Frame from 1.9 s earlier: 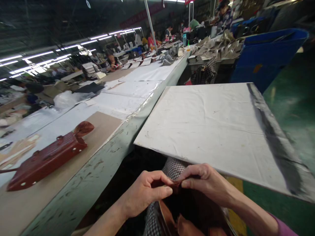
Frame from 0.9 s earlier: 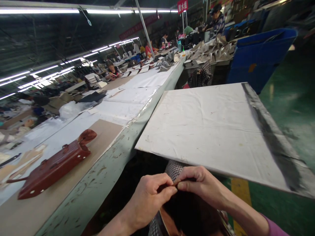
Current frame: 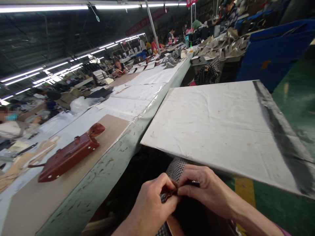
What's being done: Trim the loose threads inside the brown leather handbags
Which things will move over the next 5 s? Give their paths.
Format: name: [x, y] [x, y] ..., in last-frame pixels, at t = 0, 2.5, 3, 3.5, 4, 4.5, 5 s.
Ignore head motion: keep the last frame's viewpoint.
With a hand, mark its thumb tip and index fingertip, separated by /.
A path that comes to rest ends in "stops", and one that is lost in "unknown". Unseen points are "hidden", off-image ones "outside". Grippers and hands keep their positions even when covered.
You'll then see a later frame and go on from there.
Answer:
brown crocodile-pattern leather handbag: [191, 216] hidden [186, 211] [200, 211] [205, 219] [202, 221] [196, 206]

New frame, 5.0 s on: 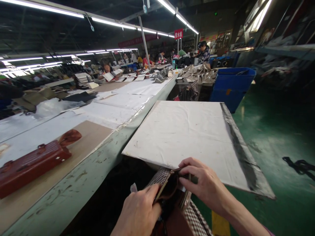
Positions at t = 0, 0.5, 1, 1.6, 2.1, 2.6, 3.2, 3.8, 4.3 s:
brown crocodile-pattern leather handbag: [172, 206] [171, 198] [173, 200] [177, 200] [177, 204] [179, 204] [177, 198] stops
left hand: [154, 200]/[164, 196] [152, 197]/[164, 193] [171, 191]/[171, 187] [170, 183]/[177, 183] [171, 186]/[180, 186] [172, 184]/[184, 183] [171, 184]/[178, 183] [172, 185]/[178, 177] [170, 186]/[177, 175]
right hand: [183, 179]/[180, 181] [184, 173]/[183, 178] [179, 176]/[177, 182] [186, 185]/[187, 187] [186, 187]/[176, 180] [188, 186]/[183, 182] [188, 180]/[186, 184] [189, 176]/[188, 181] [190, 174]/[189, 180]

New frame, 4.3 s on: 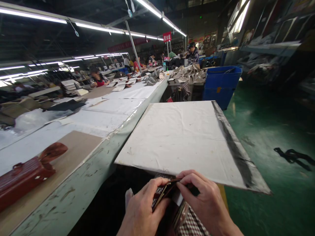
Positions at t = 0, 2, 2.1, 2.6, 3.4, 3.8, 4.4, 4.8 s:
brown crocodile-pattern leather handbag: [171, 212] [161, 203] [162, 203] [167, 200] [163, 218] [163, 216] [166, 216] [165, 212]
right hand: [182, 183]/[182, 190] [178, 176]/[180, 183] [179, 176]/[181, 184] [183, 177]/[193, 180] [181, 179]/[173, 178] [177, 178]/[170, 177] [173, 183]/[165, 182] [172, 183]/[164, 182]

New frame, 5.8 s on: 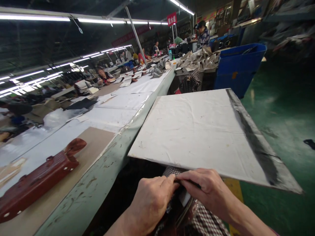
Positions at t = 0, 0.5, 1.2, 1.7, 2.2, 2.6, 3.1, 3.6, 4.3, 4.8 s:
brown crocodile-pattern leather handbag: [178, 211] [171, 212] [170, 194] [169, 216] [162, 213] [176, 235] [163, 230] [156, 233] outside [184, 220]
left hand: [175, 186]/[176, 185] [170, 180]/[173, 180] [153, 193]/[156, 197] [164, 201]/[163, 185] [164, 169]/[169, 171] [149, 182]/[150, 197] [142, 207]/[143, 208] [141, 205]/[141, 208] [151, 212]/[150, 230] [149, 190]/[155, 198]
right hand: [184, 181]/[175, 181] [178, 174]/[171, 175] [179, 167]/[173, 169] [168, 188]/[161, 191] outside outside [192, 212]/[178, 193] [179, 210]/[162, 194] [201, 195]/[183, 173] [195, 187]/[184, 180]

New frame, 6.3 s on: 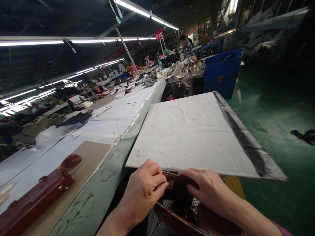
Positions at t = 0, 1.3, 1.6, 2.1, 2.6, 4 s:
brown crocodile-pattern leather handbag: [187, 206] [184, 210] [179, 211] [178, 217] [177, 209] [183, 197]
left hand: [165, 180]/[166, 191] [165, 181]/[166, 190] [158, 199]/[154, 182] [155, 198]/[161, 196] [151, 196]/[158, 192] [160, 176]/[160, 179]
right hand: [191, 185]/[178, 179] [175, 180]/[177, 186] [172, 182]/[176, 190] [174, 185]/[166, 192] [175, 181]/[167, 183] [176, 170]/[169, 171]

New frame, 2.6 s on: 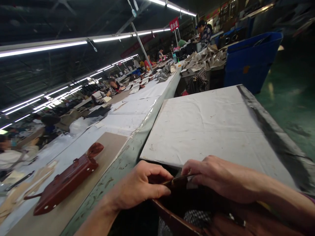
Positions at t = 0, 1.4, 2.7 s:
brown crocodile-pattern leather handbag: [197, 210] [203, 198] [211, 187]
left hand: [169, 192]/[176, 188] [176, 172]/[177, 176] [187, 157]/[185, 161]
right hand: [194, 180]/[185, 181] [194, 168]/[186, 168] [205, 160]/[199, 165]

